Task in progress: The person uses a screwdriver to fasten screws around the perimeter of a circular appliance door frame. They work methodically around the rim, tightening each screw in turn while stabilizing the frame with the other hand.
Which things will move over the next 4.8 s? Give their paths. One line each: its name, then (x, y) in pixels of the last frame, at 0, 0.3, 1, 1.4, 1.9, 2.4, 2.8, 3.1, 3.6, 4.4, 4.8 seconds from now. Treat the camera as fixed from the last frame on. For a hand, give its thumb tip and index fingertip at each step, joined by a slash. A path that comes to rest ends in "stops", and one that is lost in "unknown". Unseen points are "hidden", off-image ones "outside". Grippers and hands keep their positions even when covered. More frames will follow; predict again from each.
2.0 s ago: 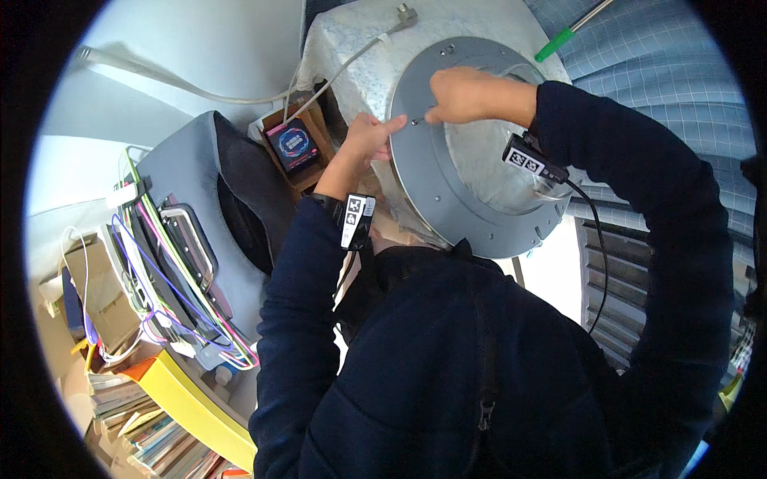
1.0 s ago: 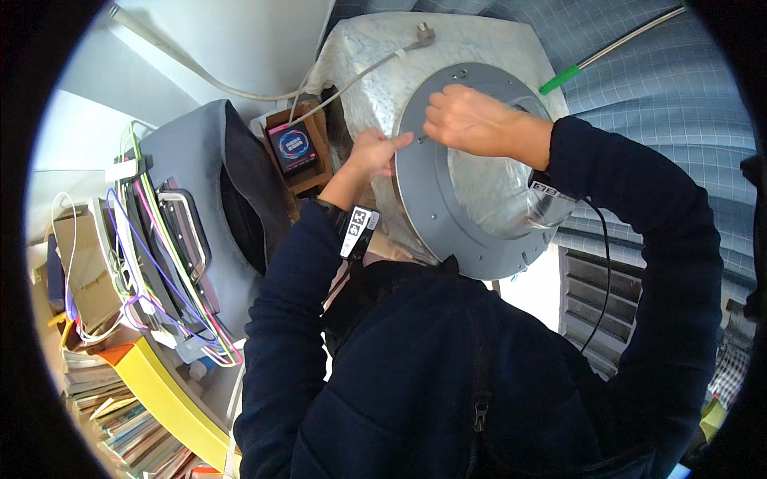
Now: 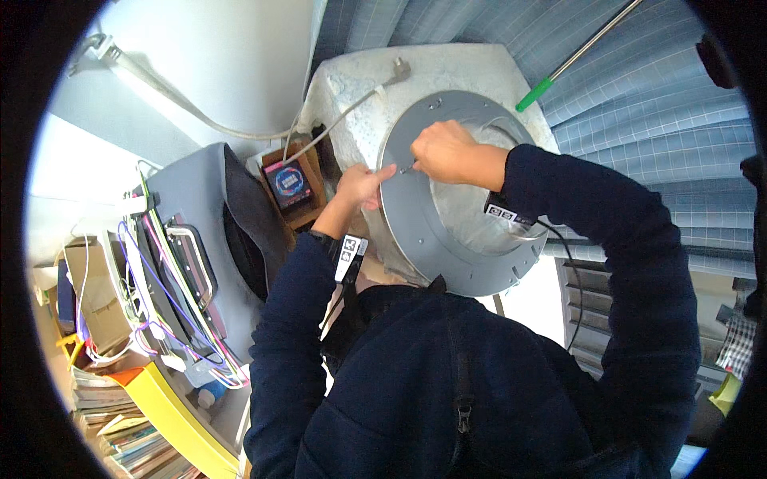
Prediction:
black-handled screwdriver: (415, 165) (462, 78) (459, 101) (457, 104) (450, 101) (448, 101) (448, 98) (446, 98) (448, 96) (451, 97) (445, 100)
left hand: (396, 169)/(378, 185) (380, 139)/(360, 140) (408, 121)/(396, 123) stops
right hand: (423, 167)/(430, 160) (470, 88)/(476, 79) (475, 102)/(470, 102) (472, 105)/(464, 100) (465, 102)/(458, 97) (459, 102)/(459, 99) (451, 93)/(453, 89) (457, 94)/(459, 94) (452, 88)/(454, 87) (462, 94)/(462, 89) (460, 98)/(460, 88)

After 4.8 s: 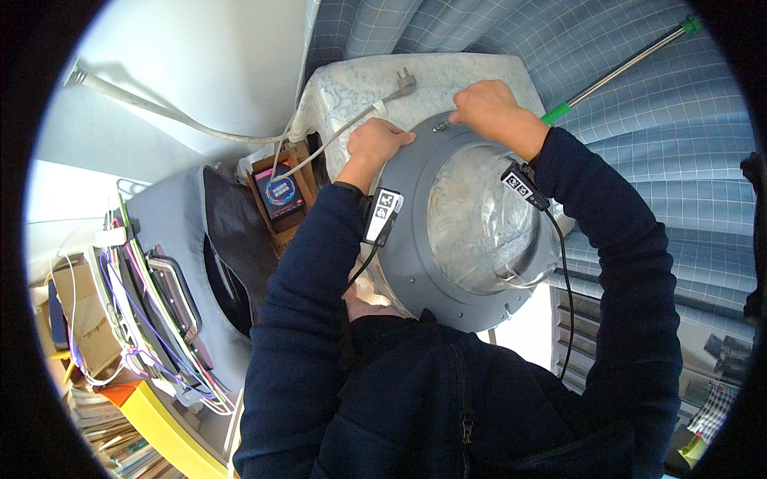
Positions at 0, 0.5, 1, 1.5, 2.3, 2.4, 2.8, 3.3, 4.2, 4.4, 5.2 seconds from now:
right hand: (468, 120)/(470, 109) (464, 116)/(471, 113) (465, 114)/(470, 115) (462, 117)/(469, 113) (448, 117)/(455, 106) (455, 117)/(465, 109) (452, 117)/(457, 109) (447, 110)/(455, 103) (457, 122)/(465, 115) (454, 121)/(461, 115) (450, 121)/(459, 114)

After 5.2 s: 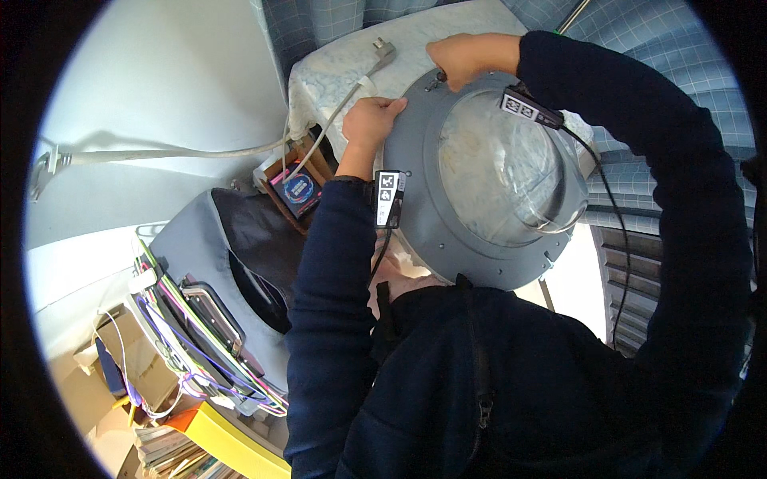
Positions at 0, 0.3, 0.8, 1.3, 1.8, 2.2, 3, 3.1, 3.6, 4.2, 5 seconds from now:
black-handled screwdriver: (441, 77) (462, 49) (462, 71) (459, 73) (459, 71) (455, 72) (458, 70) (455, 70) (456, 70) (452, 73) (471, 49)
right hand: (441, 77)/(447, 68) (475, 54)/(470, 45) (473, 75)/(474, 72) (473, 72)/(473, 73) (473, 72)/(469, 67) (471, 71)/(468, 70) (475, 69)/(470, 66) (473, 69)/(467, 66) (471, 69)/(470, 67) (470, 74)/(465, 72) (473, 56)/(473, 45)

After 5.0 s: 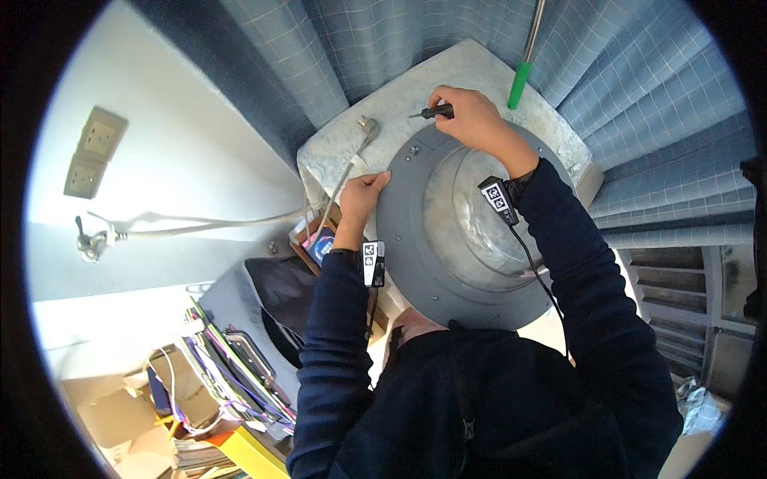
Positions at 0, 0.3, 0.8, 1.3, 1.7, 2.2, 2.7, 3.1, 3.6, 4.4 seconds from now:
right hand: (439, 118)/(438, 107) (431, 105)/(444, 107) (424, 123)/(427, 119) (425, 128)/(426, 127) (424, 128)/(427, 126) (424, 126)/(427, 123) (424, 130)/(425, 123) (425, 130)/(426, 123) (423, 130)/(425, 123) (429, 132)/(427, 125)

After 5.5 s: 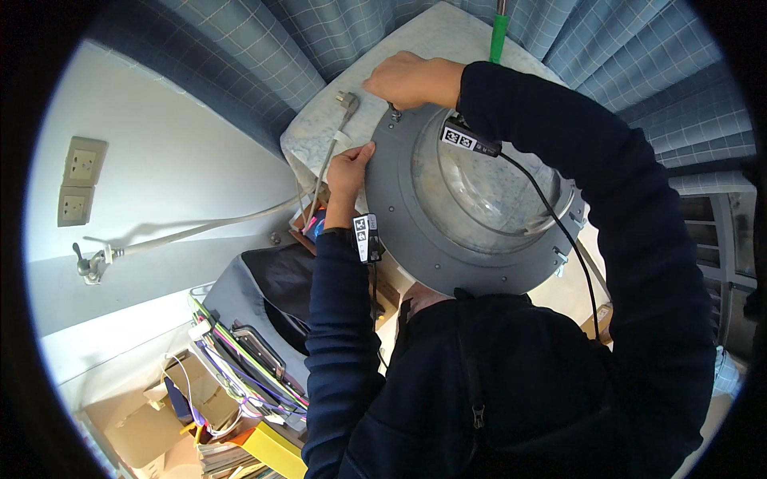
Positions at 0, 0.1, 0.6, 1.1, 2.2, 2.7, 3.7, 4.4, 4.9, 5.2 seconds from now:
right hand: (394, 97)/(391, 94) (395, 93)/(394, 90) (399, 88)/(397, 84) (405, 92)/(397, 85) (410, 94)/(401, 89) (405, 101)/(403, 96) (401, 97)/(400, 94) (401, 102)/(403, 95) (396, 104)/(395, 101) (408, 109)/(406, 102)

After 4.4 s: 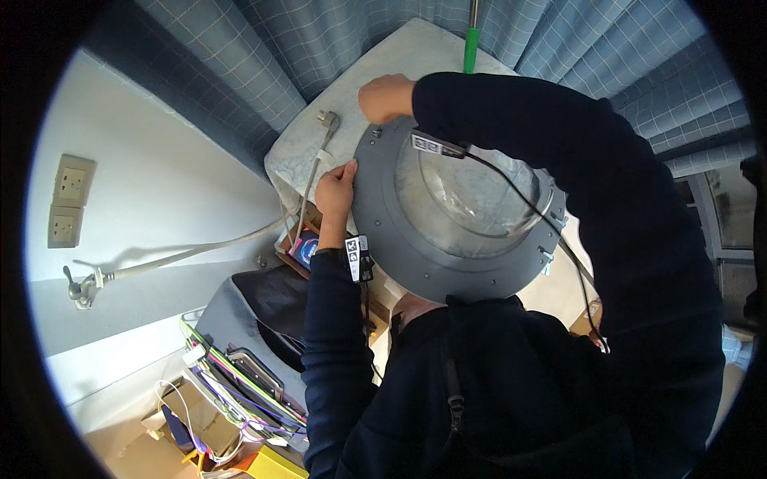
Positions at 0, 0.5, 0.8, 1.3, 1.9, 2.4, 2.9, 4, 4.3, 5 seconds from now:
black-handled screwdriver: hidden hidden (377, 127) (383, 113) hidden hidden hidden hidden hidden (377, 125)

